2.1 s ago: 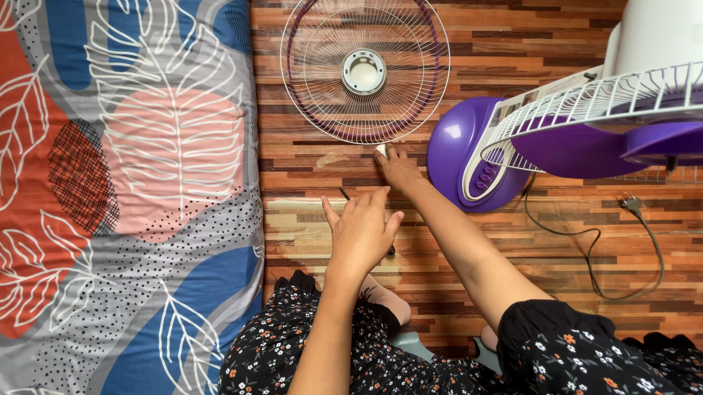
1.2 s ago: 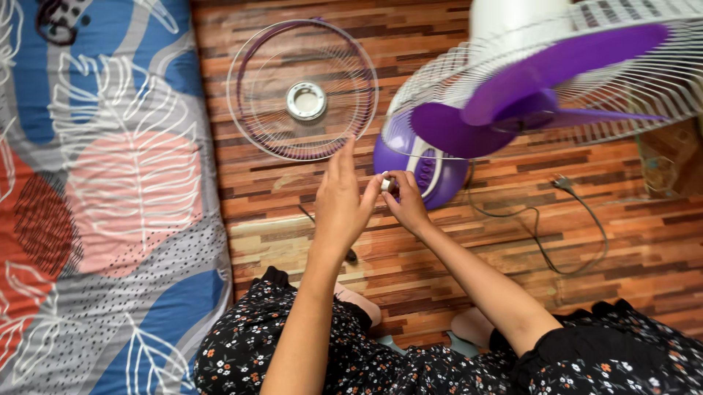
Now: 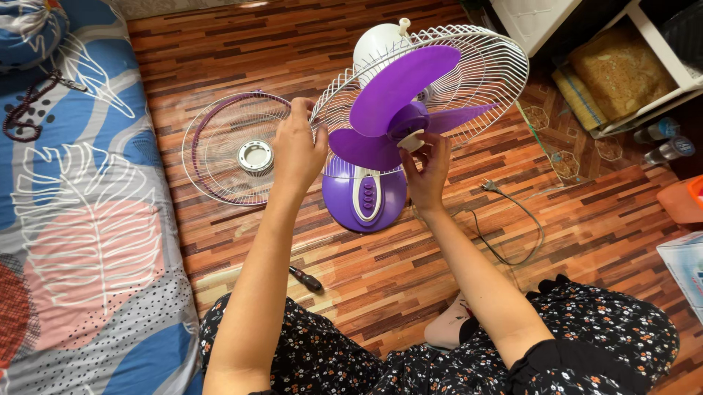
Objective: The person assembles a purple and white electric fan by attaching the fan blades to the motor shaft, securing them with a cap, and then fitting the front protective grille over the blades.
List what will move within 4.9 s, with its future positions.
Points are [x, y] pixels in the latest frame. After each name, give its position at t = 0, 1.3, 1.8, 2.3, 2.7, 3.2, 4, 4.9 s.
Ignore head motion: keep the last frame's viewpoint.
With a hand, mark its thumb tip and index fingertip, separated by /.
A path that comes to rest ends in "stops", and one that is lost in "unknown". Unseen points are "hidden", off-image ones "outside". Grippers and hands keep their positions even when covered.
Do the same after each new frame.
left hand: [323, 126]/[310, 106] [354, 126]/[346, 127] stops
right hand: [401, 151]/[418, 136] [399, 135]/[417, 135] [406, 134]/[419, 129] [396, 144]/[414, 135] [408, 132]/[419, 139] [399, 135]/[417, 131] [407, 133]/[418, 133] [410, 133]/[420, 134]

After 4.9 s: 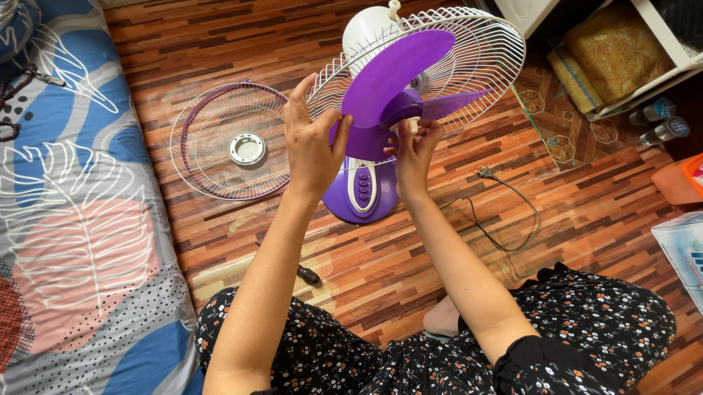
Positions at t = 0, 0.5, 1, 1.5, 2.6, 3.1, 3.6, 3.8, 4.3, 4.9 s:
right hand: [407, 120]/[417, 121] [388, 120]/[411, 114] [392, 125]/[418, 120] [399, 120]/[415, 117] [389, 130]/[407, 122] [393, 126]/[417, 119] [395, 124]/[417, 116] [395, 127]/[419, 122] [394, 127]/[411, 119] [406, 126]/[427, 118]

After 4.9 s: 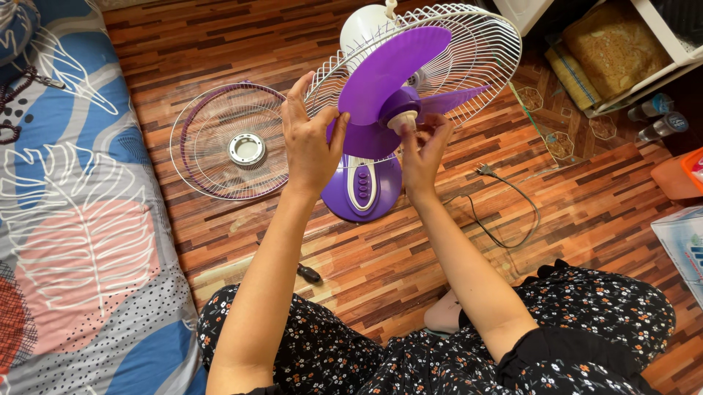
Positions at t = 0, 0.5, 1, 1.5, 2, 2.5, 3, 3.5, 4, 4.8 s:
right hand: [405, 122]/[425, 115] [419, 114]/[400, 118] [403, 116]/[420, 110] [390, 126]/[404, 106] [421, 116]/[401, 122] [408, 120]/[419, 119] [393, 133]/[392, 115] [421, 119]/[404, 135] [420, 113]/[396, 120] [395, 130]/[397, 109]

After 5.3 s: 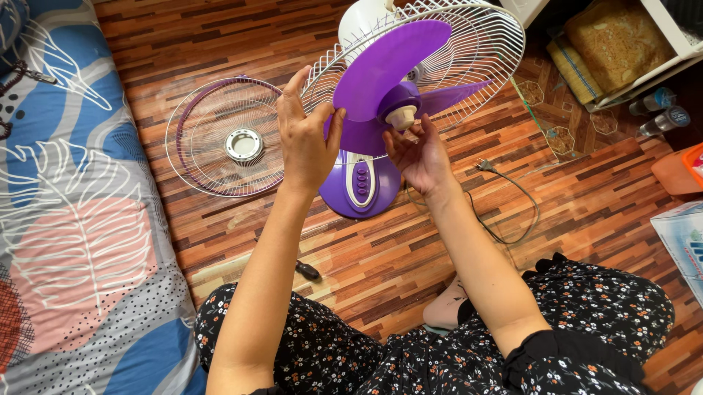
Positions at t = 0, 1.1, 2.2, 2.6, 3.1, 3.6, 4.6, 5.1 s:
right hand: [423, 114]/[406, 124] [392, 124]/[391, 116] [406, 110]/[412, 118] [389, 118]/[408, 106] [381, 139]/[382, 135] [417, 116]/[402, 124] [394, 126]/[389, 116] [420, 114]/[417, 118]

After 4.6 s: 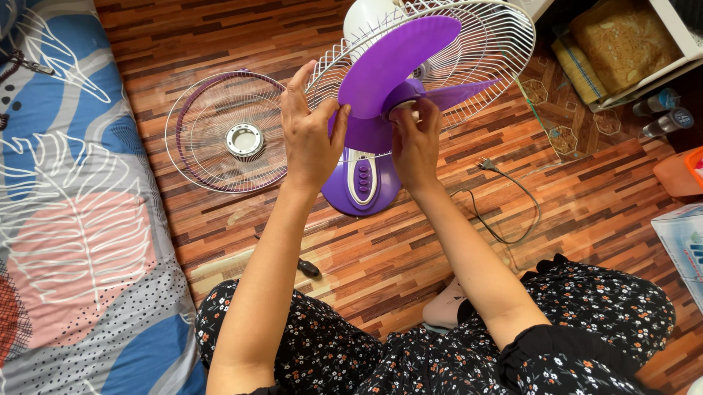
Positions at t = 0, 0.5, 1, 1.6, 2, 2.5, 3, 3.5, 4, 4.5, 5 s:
right hand: [398, 124]/[393, 113] [424, 112]/[421, 116] [419, 107]/[405, 115] [392, 115]/[409, 106] [398, 129]/[394, 119] [421, 110]/[394, 117] [402, 112]/[418, 109] [396, 124]/[392, 116] [399, 121]/[411, 111] [412, 111]/[406, 115] [398, 125]/[408, 110]

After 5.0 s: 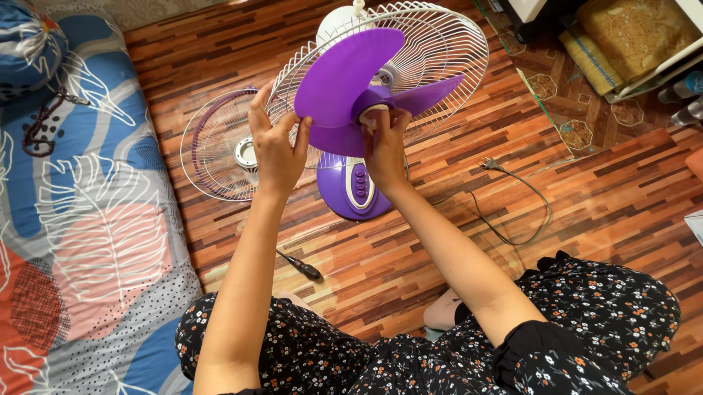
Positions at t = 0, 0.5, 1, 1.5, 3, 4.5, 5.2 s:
left hand: [309, 118]/[304, 115] [309, 118]/[304, 117] [307, 119]/[303, 118] [306, 119]/[302, 118] [309, 120]/[303, 122] [311, 120]/[305, 125] [311, 120]/[302, 130]
right hand: [368, 127]/[373, 112] [372, 139]/[362, 126] [391, 117]/[366, 124] [375, 116]/[384, 119] [370, 116]/[386, 113] [382, 114]/[390, 117] [371, 115]/[385, 120]

